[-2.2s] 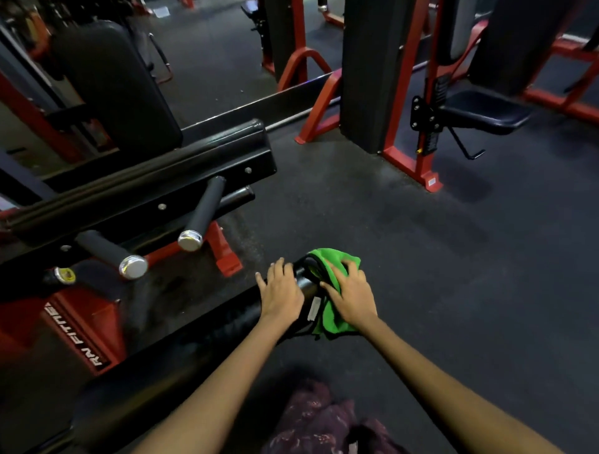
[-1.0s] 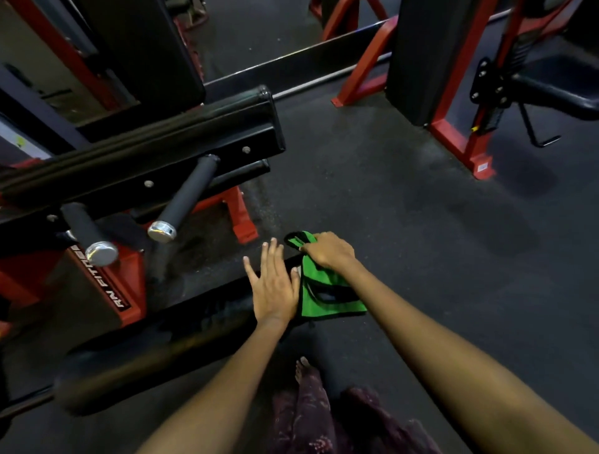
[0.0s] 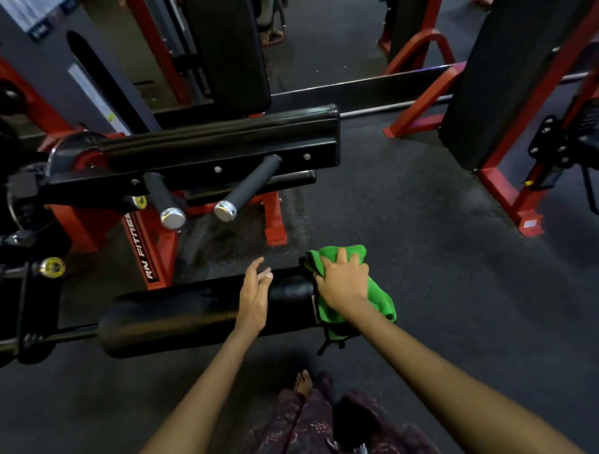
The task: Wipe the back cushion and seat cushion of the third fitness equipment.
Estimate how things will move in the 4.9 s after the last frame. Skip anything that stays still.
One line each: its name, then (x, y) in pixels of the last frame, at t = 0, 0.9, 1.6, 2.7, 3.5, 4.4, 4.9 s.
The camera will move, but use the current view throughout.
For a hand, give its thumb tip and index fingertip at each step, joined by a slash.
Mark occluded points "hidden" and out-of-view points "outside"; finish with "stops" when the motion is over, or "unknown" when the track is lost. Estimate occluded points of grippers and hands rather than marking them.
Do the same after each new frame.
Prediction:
green microfiber cloth: (352, 290) (402, 291) (461, 175) (350, 68) (267, 85) (289, 84) (292, 118)
left hand: (267, 273)/(263, 259) (378, 268)/(394, 272) (428, 160)/(424, 169) (332, 58)/(324, 79) (260, 80)/(258, 96) (323, 90)/(322, 97) (327, 105)/(324, 113)
right hand: (316, 271)/(322, 255) (422, 261)/(398, 274) (481, 156)/(480, 153) (352, 49)/(349, 49) (257, 73)/(252, 76) (286, 77)/(272, 76) (307, 110)/(288, 126)

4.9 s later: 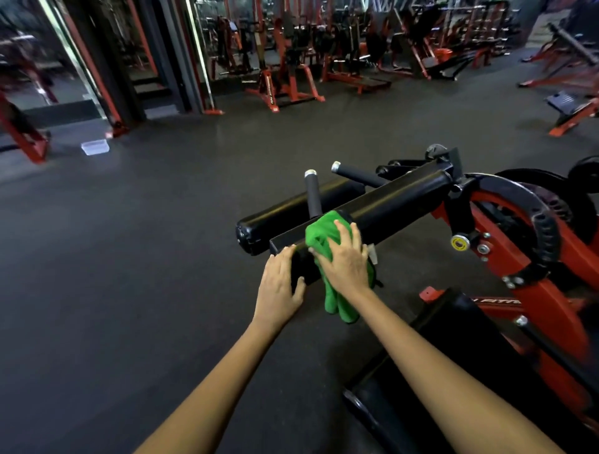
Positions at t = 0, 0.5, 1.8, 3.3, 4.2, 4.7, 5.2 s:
green microfiber cloth: (334, 262) (370, 241) (404, 216) (427, 203) (382, 229) (342, 255) (309, 283)
left hand: (300, 277)/(290, 249) (328, 250)/(305, 225) (380, 255)/(376, 210) (399, 227)/(391, 202) (336, 269)/(326, 228) (333, 247)/(315, 209) (323, 250)/(321, 224)
right hand: (312, 250)/(323, 240) (345, 222)/(353, 216) (382, 208)/(387, 193) (404, 191)/(411, 179) (361, 225)/(364, 207) (312, 249)/(315, 230) (301, 281)/(309, 269)

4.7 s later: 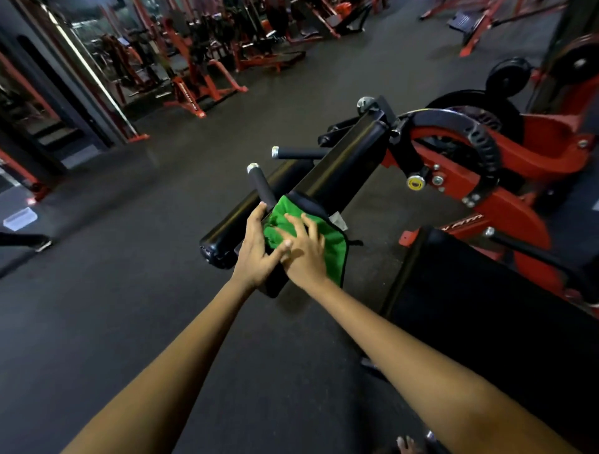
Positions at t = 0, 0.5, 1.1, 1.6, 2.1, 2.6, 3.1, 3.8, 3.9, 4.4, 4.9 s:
green microfiber cloth: (309, 239) (287, 278) (303, 266) (292, 285) (307, 269) (318, 252) (324, 254) (344, 223) (344, 228) (352, 212) (363, 204)
left hand: (294, 236)/(265, 204) (286, 242)/(278, 216) (300, 258)/(292, 223) (303, 262)/(293, 219) (305, 268)/(294, 218) (308, 264)/(293, 222) (320, 231)/(304, 199) (323, 228)/(303, 203) (323, 222)/(304, 204) (356, 179)/(342, 163) (364, 184)/(341, 164)
right hand: (278, 244)/(274, 224) (280, 279)/(282, 264) (283, 259)/(304, 240) (288, 264)/(302, 252) (307, 233)/(314, 232) (307, 225)/(324, 220) (313, 241)/(322, 231) (324, 206)/(339, 194) (326, 213)/(340, 198) (346, 187)/(358, 176) (343, 184)/(367, 183)

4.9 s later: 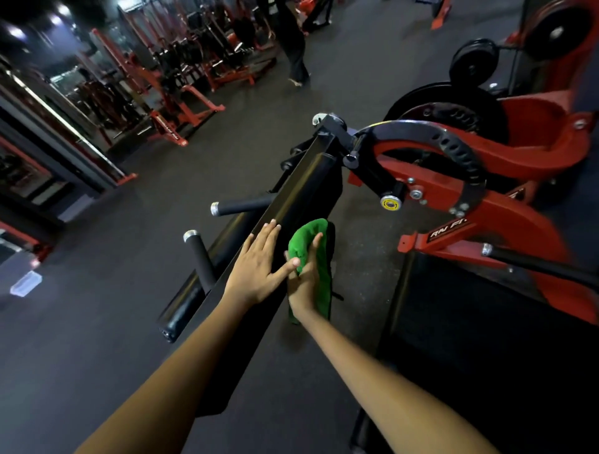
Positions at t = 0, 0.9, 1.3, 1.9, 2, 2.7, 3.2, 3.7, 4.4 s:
green microfiber cloth: (314, 267) (326, 232) (331, 212) (339, 225) (336, 212) (339, 208) (339, 202) (331, 235) (310, 271)
left hand: (299, 259)/(278, 223) (306, 211)/(295, 193) (316, 219)/(297, 188) (319, 220)/(299, 190) (319, 221)/(299, 191) (318, 219)/(299, 192) (317, 218)/(299, 191) (317, 217)/(298, 192) (279, 278)/(276, 245)
right hand: (283, 251)/(317, 236) (312, 201)/(329, 192) (311, 185)/(333, 178) (317, 196)/(335, 187) (327, 182)/(344, 172) (331, 176)/(347, 168) (314, 182)/(334, 167) (305, 218)/(325, 202) (278, 252)/(299, 233)

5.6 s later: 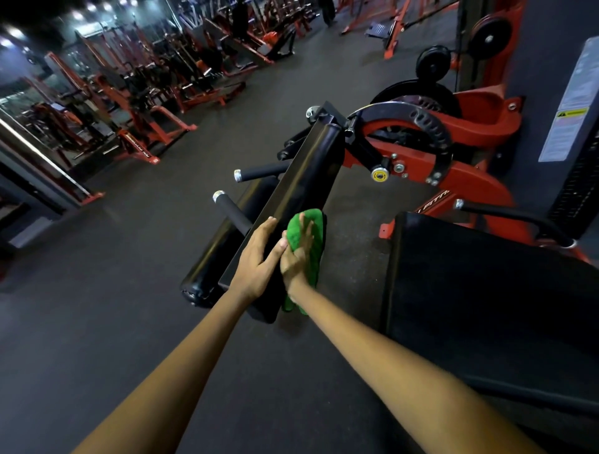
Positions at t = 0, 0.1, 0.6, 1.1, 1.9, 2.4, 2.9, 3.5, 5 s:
green microfiber cloth: (306, 255) (303, 266) (297, 294) (286, 346) (411, 411) (466, 363) (433, 341) (424, 316) (428, 277)
left hand: (284, 239)/(275, 218) (282, 241)/(273, 219) (272, 256)/(268, 232) (276, 320)/(275, 299) (366, 379)/(391, 379) (475, 402)/(435, 369) (453, 374)/(441, 357) (385, 319)/(373, 325) (399, 315)/(377, 315)
right hand: (283, 235)/(303, 218) (269, 258)/(293, 237) (270, 276)/(293, 254) (276, 300)/(273, 300) (425, 390)/(420, 390) (499, 364)/(465, 327) (426, 335)/(409, 306) (398, 325)/(389, 300) (411, 279)/(397, 265)

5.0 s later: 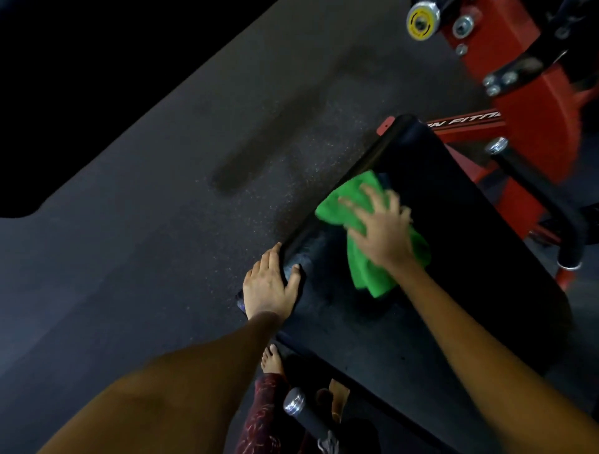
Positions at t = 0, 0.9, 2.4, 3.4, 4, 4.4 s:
green microfiber cloth: (372, 232) (370, 278) (402, 204) (420, 169) (412, 198) (407, 218)
left hand: (297, 264)/(278, 244) (308, 267)/(273, 244) (363, 225)/(326, 192) (363, 224)/(326, 190) (362, 222)/(327, 189) (359, 219)/(327, 191)
right hand: (348, 224)/(344, 195) (346, 286)/(326, 254) (368, 193)/(369, 166) (394, 157)/(399, 132) (382, 194)/(381, 167) (376, 214)/(376, 184)

